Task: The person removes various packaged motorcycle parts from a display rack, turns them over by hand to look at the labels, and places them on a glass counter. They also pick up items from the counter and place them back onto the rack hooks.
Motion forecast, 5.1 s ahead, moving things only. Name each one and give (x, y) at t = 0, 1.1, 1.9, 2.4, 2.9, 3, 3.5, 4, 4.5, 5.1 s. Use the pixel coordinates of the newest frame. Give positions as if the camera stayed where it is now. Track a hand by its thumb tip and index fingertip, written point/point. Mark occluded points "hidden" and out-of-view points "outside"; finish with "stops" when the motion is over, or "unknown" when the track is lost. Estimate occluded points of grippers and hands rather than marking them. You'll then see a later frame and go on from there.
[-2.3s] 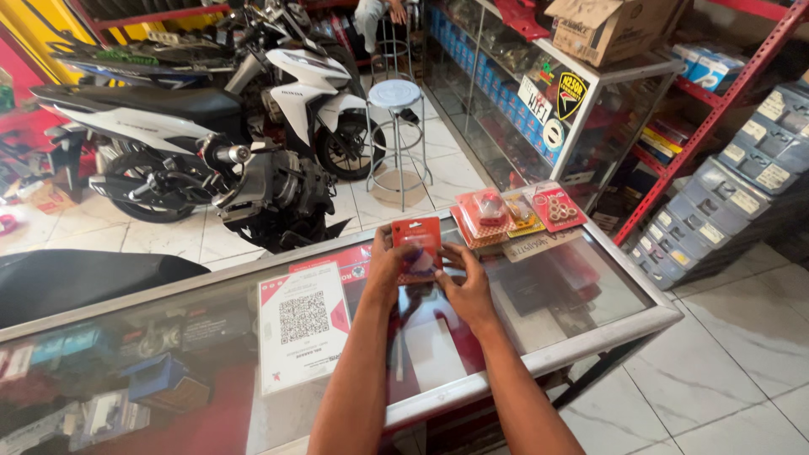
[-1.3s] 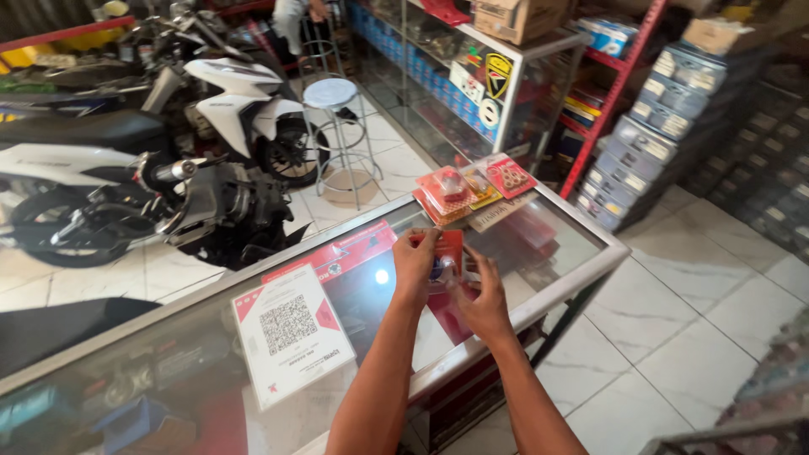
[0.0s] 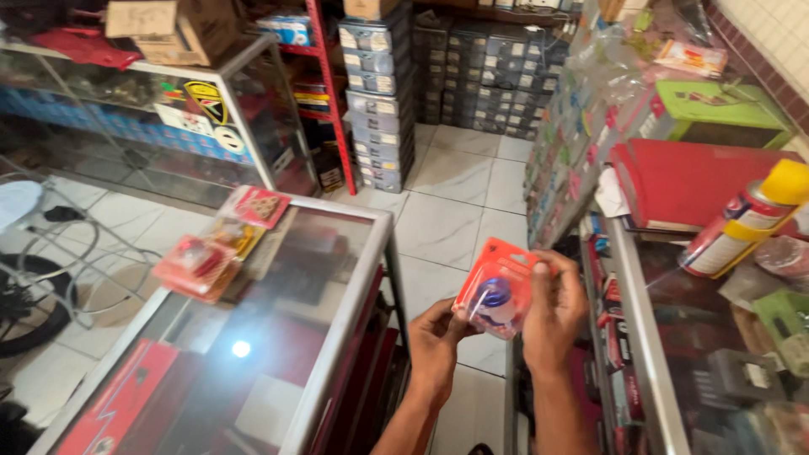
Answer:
red blister pack with blue part: (498, 291) outside outside outside outside outside outside outside outside hidden
left hand: (470, 309)/(477, 303) outside outside outside outside outside outside outside outside (602, 257)/(606, 228)
right hand: (540, 268)/(537, 258) outside outside outside outside outside outside outside outside (620, 253)/(634, 225)

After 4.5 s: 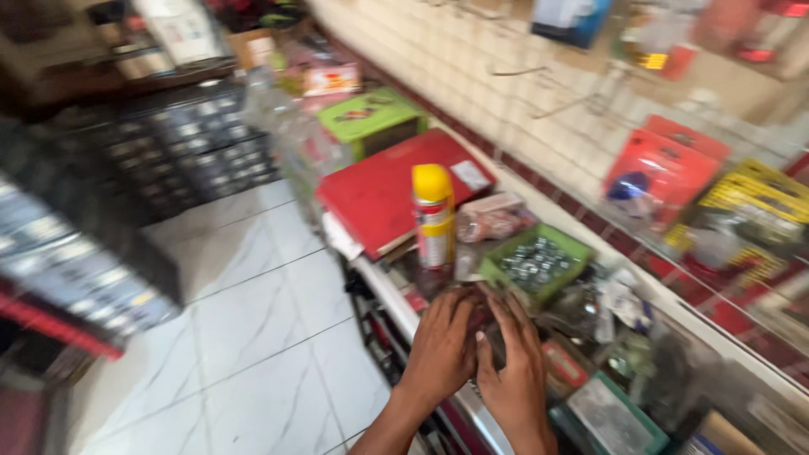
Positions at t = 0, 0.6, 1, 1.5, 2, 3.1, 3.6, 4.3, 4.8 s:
red blister pack with red part: hidden outside outside outside outside outside outside outside (354, 340)
left hand: (473, 339)/(477, 298) (284, 453)/(263, 424) outside outside outside outside outside outside (338, 312)/(341, 312)
right hand: (483, 338)/(494, 296) (300, 431)/(293, 391) outside outside outside outside outside outside (348, 315)/(346, 310)

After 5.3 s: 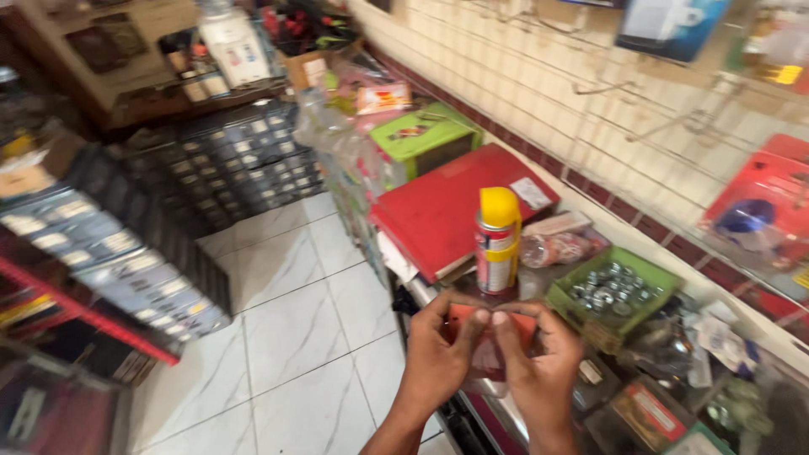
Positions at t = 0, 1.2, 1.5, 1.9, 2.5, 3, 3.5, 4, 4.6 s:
red blister pack with red part: (489, 339) (611, 159) (636, 139) (664, 123) (670, 128) (666, 129) (666, 129) (666, 129) hidden
left hand: (484, 312)/(484, 313) (626, 118)/(627, 121) (639, 109)/(635, 107) (654, 107)/(661, 95) (644, 108)/(662, 77) (600, 147)/(619, 108) (539, 192)/(556, 153) (451, 266)/(452, 228) (233, 426)/(210, 409)
right hand: (500, 316)/(502, 310) (641, 133)/(641, 133) (663, 120)/(677, 113) (623, 152)/(641, 108) (616, 161)/(662, 120) (608, 169)/(651, 126) (557, 205)/(584, 172) (468, 275)/(470, 235) (258, 427)/(229, 399)

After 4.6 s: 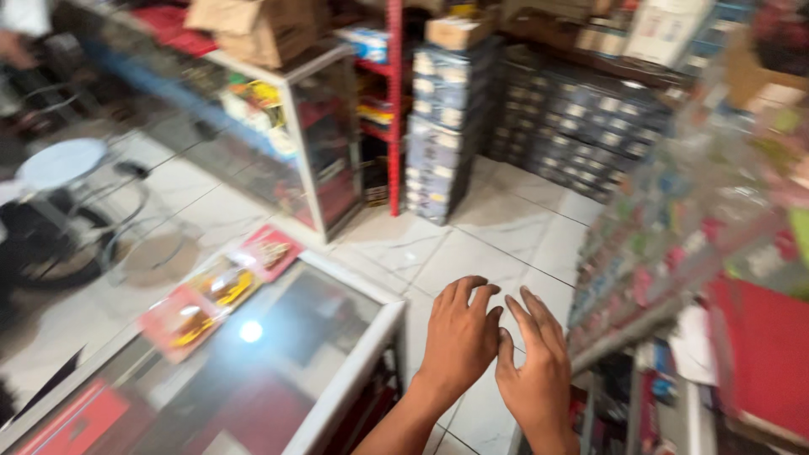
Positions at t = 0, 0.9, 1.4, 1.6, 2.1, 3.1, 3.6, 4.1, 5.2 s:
red blister pack with gold part: (180, 322) (98, 365) (121, 380) (120, 398) (182, 373) (459, 347) (736, 362) outside outside
left hand: (494, 317)/(494, 293) (118, 412)/(92, 416) (131, 404)/(135, 398) (134, 400)/(141, 395) (188, 387)/(197, 376) (445, 298)/(463, 315) (693, 314)/(689, 326) outside outside
right hand: (506, 334)/(509, 299) (134, 384)/(117, 336) (127, 413)/(118, 376) (131, 424)/(125, 378) (182, 394)/(191, 330) (474, 347)/(475, 330) (762, 355)/(741, 349) outside outside

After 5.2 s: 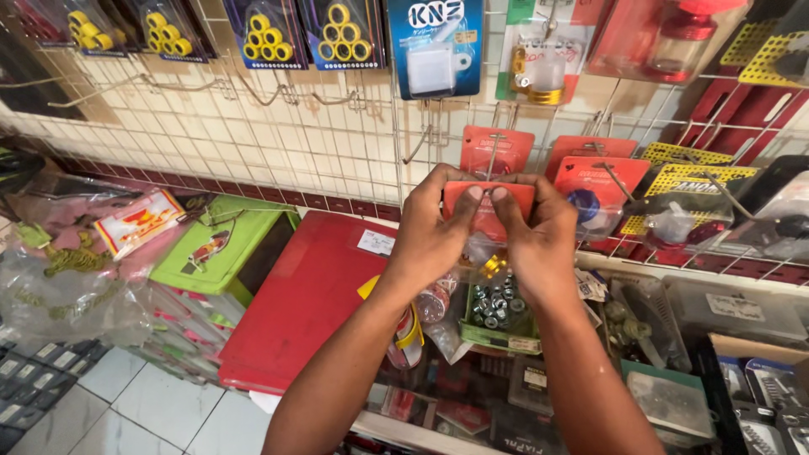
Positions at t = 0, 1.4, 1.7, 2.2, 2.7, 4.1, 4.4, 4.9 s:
red blister pack with gold part: (488, 227) (494, 184) (492, 183) (492, 185) (494, 186) (491, 184) (498, 187) (498, 187)
left hand: (478, 190)/(476, 190) (473, 173)/(453, 139) (471, 172)/(455, 137) (468, 172)/(465, 144) (477, 173)/(453, 153) (493, 200)/(453, 168) (496, 210)/(447, 175) (640, 291)/(618, 262)
right hand: (498, 190)/(497, 185) (459, 224)/(531, 162) (462, 227)/(528, 160) (456, 233)/(525, 166) (458, 235)/(533, 175) (636, 240)/(667, 212) (653, 238)/(747, 238) (659, 228)/(746, 194)

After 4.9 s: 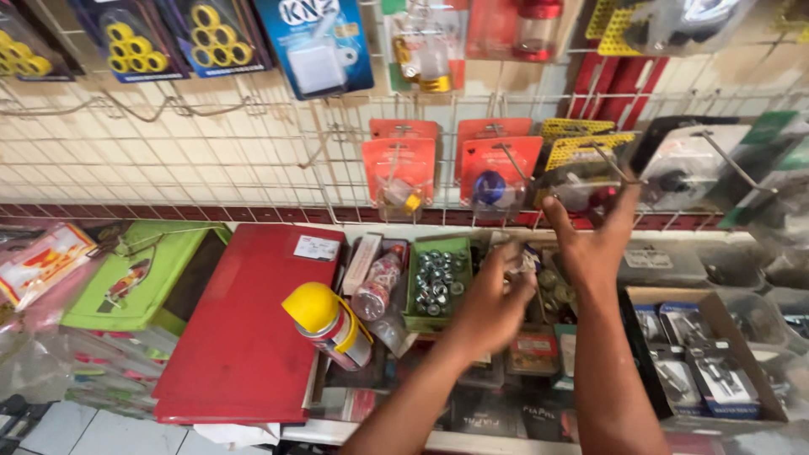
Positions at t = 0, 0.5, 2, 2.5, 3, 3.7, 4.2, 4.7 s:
left hand: (531, 265)/(516, 239) (551, 216)/(555, 188) (536, 199)/(554, 192) (506, 258)/(488, 238) (490, 225)/(488, 159) (480, 231)/(477, 166) (461, 268)/(455, 208) (358, 419)/(325, 377)
right hand: (548, 200)/(618, 159) (548, 196)/(627, 151) (539, 195)/(625, 162) (543, 207)/(641, 179) (504, 225)/(501, 180) (494, 221)/(502, 173) (489, 247)/(496, 206) (370, 410)/(354, 380)

